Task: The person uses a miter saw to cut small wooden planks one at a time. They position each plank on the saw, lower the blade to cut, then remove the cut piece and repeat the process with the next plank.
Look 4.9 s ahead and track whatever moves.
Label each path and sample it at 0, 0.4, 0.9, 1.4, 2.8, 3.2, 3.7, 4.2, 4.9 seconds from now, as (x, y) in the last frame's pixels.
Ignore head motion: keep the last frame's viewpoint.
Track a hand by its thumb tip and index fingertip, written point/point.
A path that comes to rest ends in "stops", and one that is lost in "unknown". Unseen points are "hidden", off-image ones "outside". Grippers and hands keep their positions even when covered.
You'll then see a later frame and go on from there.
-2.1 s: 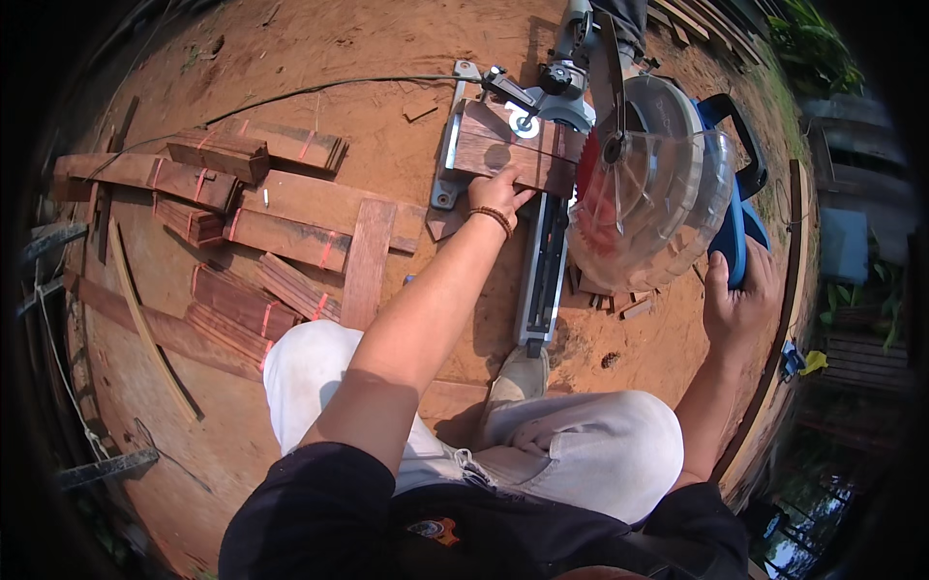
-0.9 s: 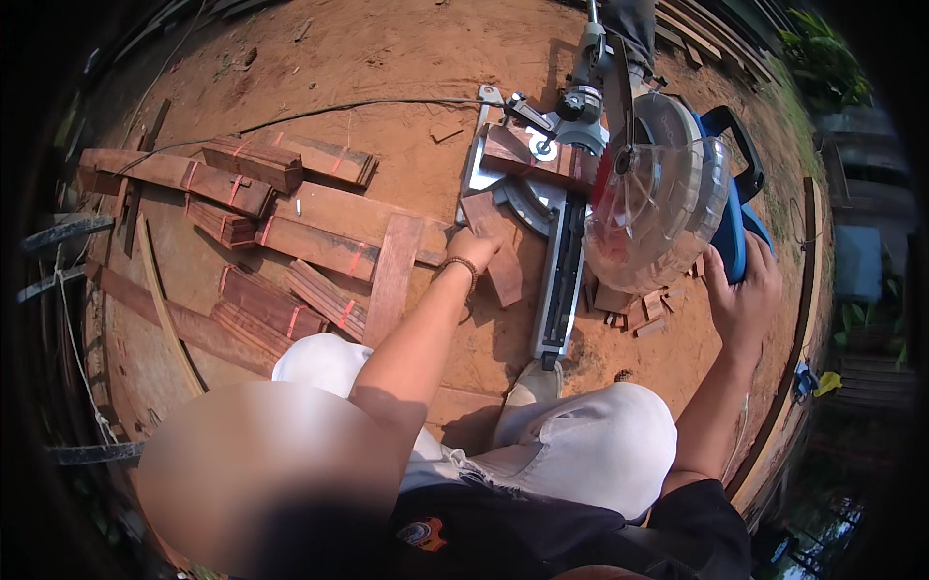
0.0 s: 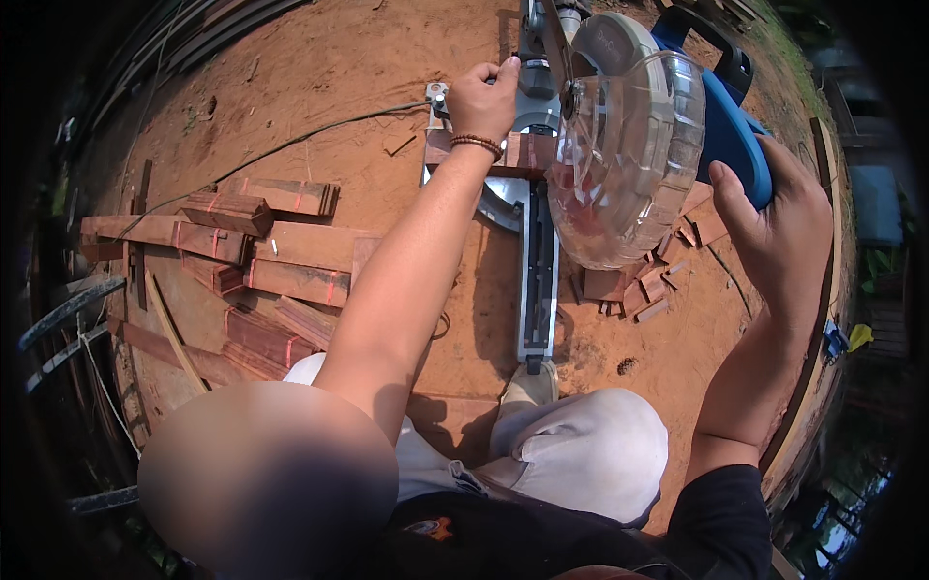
miter saw head with blue handle and clear guard: (642, 138) (644, 124) (642, 130) (632, 128) (630, 231) (621, 245) (614, 239) (605, 225) (602, 217)
hold-down clamp with black knob: (491, 99) (485, 104) (488, 111) (472, 110) stops
left hand: (522, 64)/(512, 88) (525, 80)/(503, 100) (531, 83)/(512, 101) (483, 170)/(477, 152) (472, 160)/(472, 143) (460, 165)/(465, 150) (464, 168)/(467, 152) (466, 179)/(472, 148) (470, 167)/(474, 149)
right hand: (716, 165)/(740, 141) (707, 178)/(736, 139) (705, 159)/(734, 141) (725, 136)/(742, 151) (705, 304)/(721, 323) (675, 312)/(695, 314) (658, 318)/(677, 300) (647, 313)/(666, 299) (641, 304)/(661, 291)

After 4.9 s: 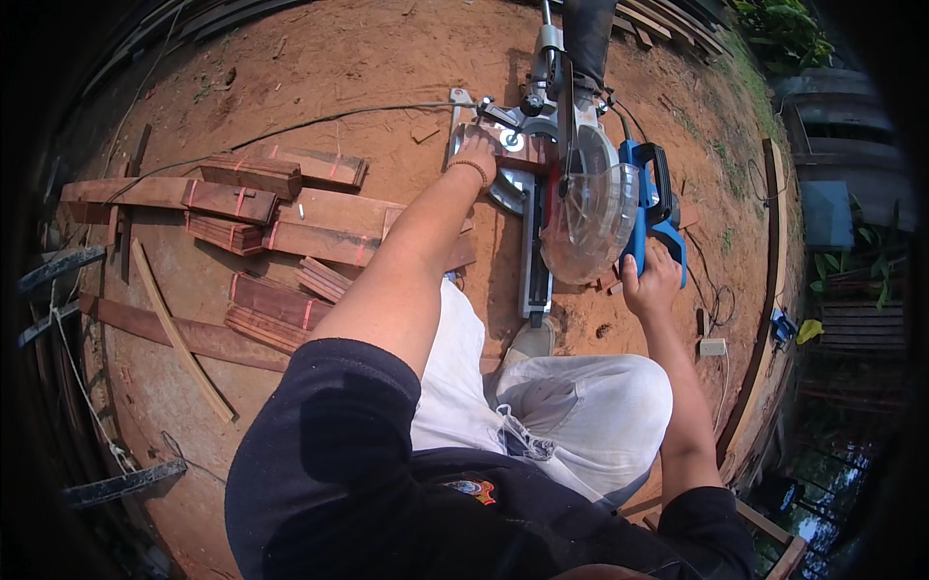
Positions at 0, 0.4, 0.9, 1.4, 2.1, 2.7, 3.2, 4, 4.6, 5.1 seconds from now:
miter saw head with blue handle and clear guard: (598, 199) (595, 196) (595, 191) (594, 192) (593, 191) (592, 179) (593, 179) (655, 102) stops
left hand: (485, 160)/(487, 147) (488, 161)/(489, 146) (489, 160)/(489, 147) (485, 165)/(488, 148) (486, 165)/(489, 146) (482, 172)/(489, 147) (476, 192)/(476, 186) (433, 190)/(439, 189) (370, 222)/(373, 220) (376, 226)/(379, 226)
right hand: (626, 257)/(638, 251) (625, 255)/(638, 240) (621, 253)/(634, 244) (616, 252)/(630, 249) (615, 246)/(629, 239) (617, 223)/(628, 214) (618, 225)/(631, 214) (808, 142)/(798, 125) (569, 163)/(561, 174) (568, 154)/(564, 169)

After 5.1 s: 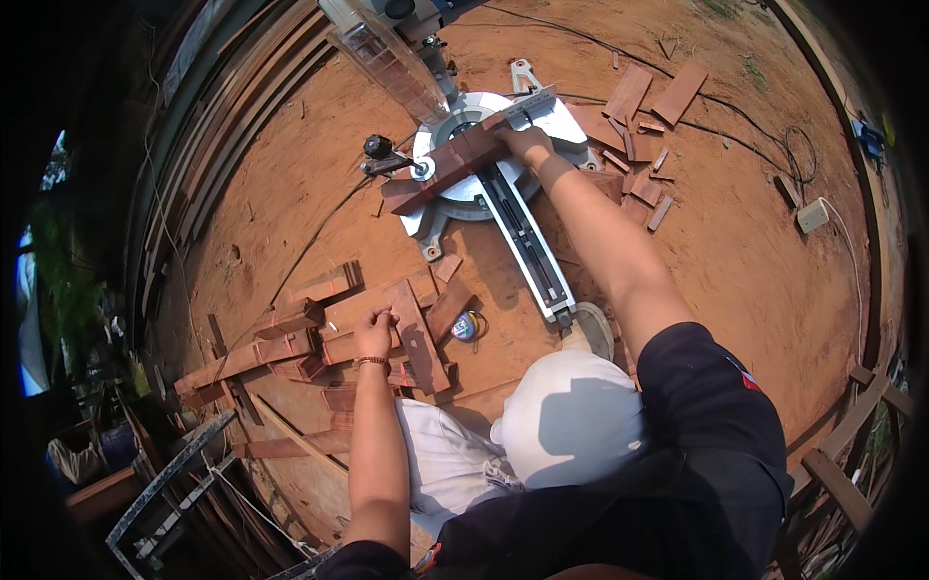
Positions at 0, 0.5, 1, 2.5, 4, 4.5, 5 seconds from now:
tied bundle of short planks: (434, 174) (434, 174) (434, 174) (437, 177) (468, 291) (333, 436) (455, 460)
small wooden offcut stack: (495, 139) (584, 158) (584, 158) hidden hidden hidden hidden
hold-down clamp with black knob: (386, 161) (386, 161) (396, 156) (398, 143) (389, 166) stops
left hand: (384, 311)/(389, 307) (388, 201)/(368, 175) (395, 127)/(377, 135) (410, 132)/(400, 138) (462, 285)/(461, 276) (335, 423)/(337, 426) (391, 431)/(388, 447)
right hand: (491, 128)/(510, 139) (556, 228)/(553, 236) (576, 237)/(571, 239) (478, 165)/(460, 135) (492, 323)/(490, 311) (526, 325)/(526, 312) (522, 322)/(520, 308)

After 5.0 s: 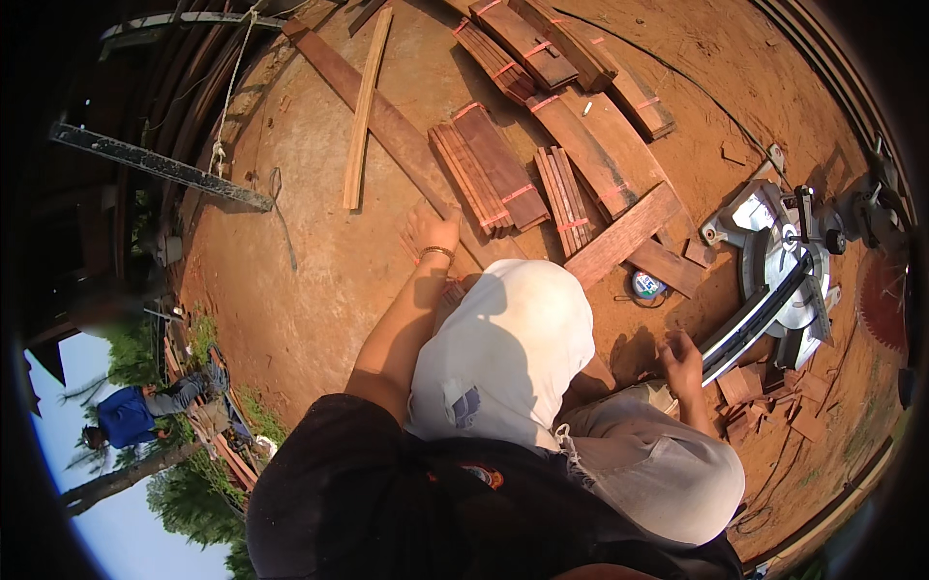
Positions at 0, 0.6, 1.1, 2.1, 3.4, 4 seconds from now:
tied bundle of reddish planks with uneven ends: (493, 61) (489, 53) (516, 130) (730, 328) (726, 365) (737, 337)
left hand: (458, 206)/(427, 205) (525, 64)/(501, 84) (507, 170)/(523, 169) (684, 336)/(698, 292) (689, 369)/(698, 345) (703, 346)/(711, 317)
right hand: (662, 345)/(669, 334) (660, 374)/(665, 366) (669, 370)/(673, 359) (735, 322)/(725, 330) (777, 357)/(765, 345) (757, 341)/(746, 331)

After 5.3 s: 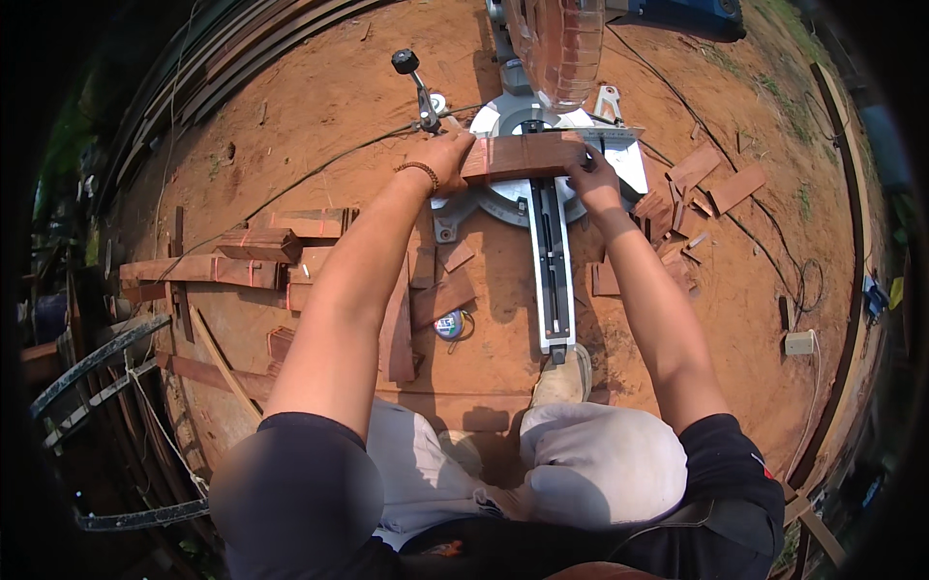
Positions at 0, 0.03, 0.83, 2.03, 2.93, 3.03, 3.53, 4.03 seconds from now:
tied bundle of reddish planks with uneven ends: (515, 157) (515, 156) (495, 152) stops
left hand: (459, 184)/(467, 140) (459, 183)/(467, 138) (416, 175)/(423, 165) (429, 188)/(417, 146) (434, 183)/(411, 143) (430, 192)/(413, 149) (419, 182)/(419, 138) (421, 185)/(418, 142)

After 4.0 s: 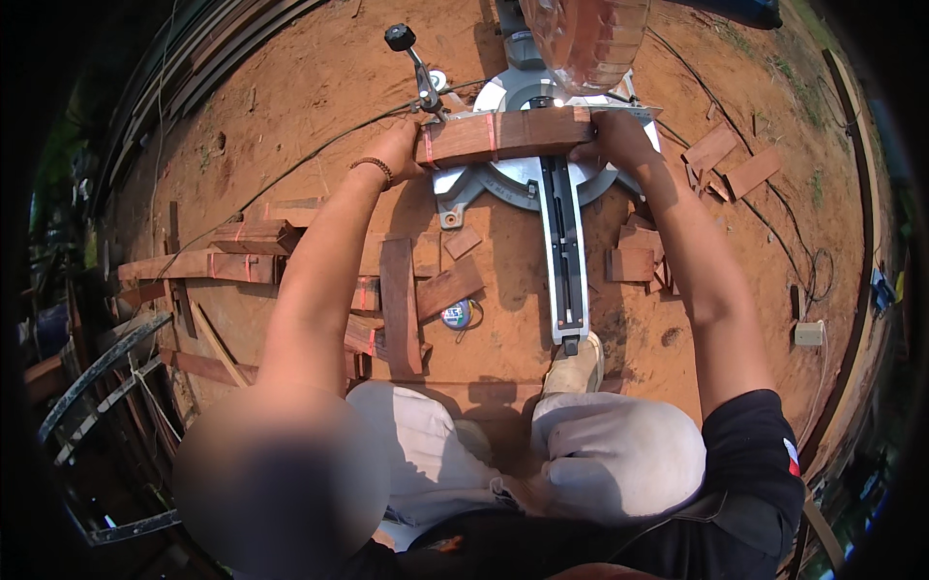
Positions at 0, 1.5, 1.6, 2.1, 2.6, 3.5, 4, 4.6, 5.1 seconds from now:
miter saw head with blue handle and clear guard: (588, 38) (588, 38) (588, 38) (588, 38) (597, 28) (609, 14) (619, 22) (611, 33) (599, 29)
tied bundle of reddish planks with uneven ends: (504, 135) (500, 135) (499, 135) (499, 137) (483, 139) (486, 138) (487, 139) (481, 138) (477, 141)
left hand: (422, 172)/(417, 126) (409, 146)/(417, 149) (407, 147)/(414, 150) (435, 162)/(412, 131) (471, 139)/(471, 120) (480, 129)/(479, 118) (418, 134)/(421, 144) (412, 137)/(418, 137) (456, 82)/(442, 87)
right hand: (574, 158)/(590, 129) (582, 157)/(581, 138) (581, 158)/(580, 137) (653, 150)/(653, 127) unknown

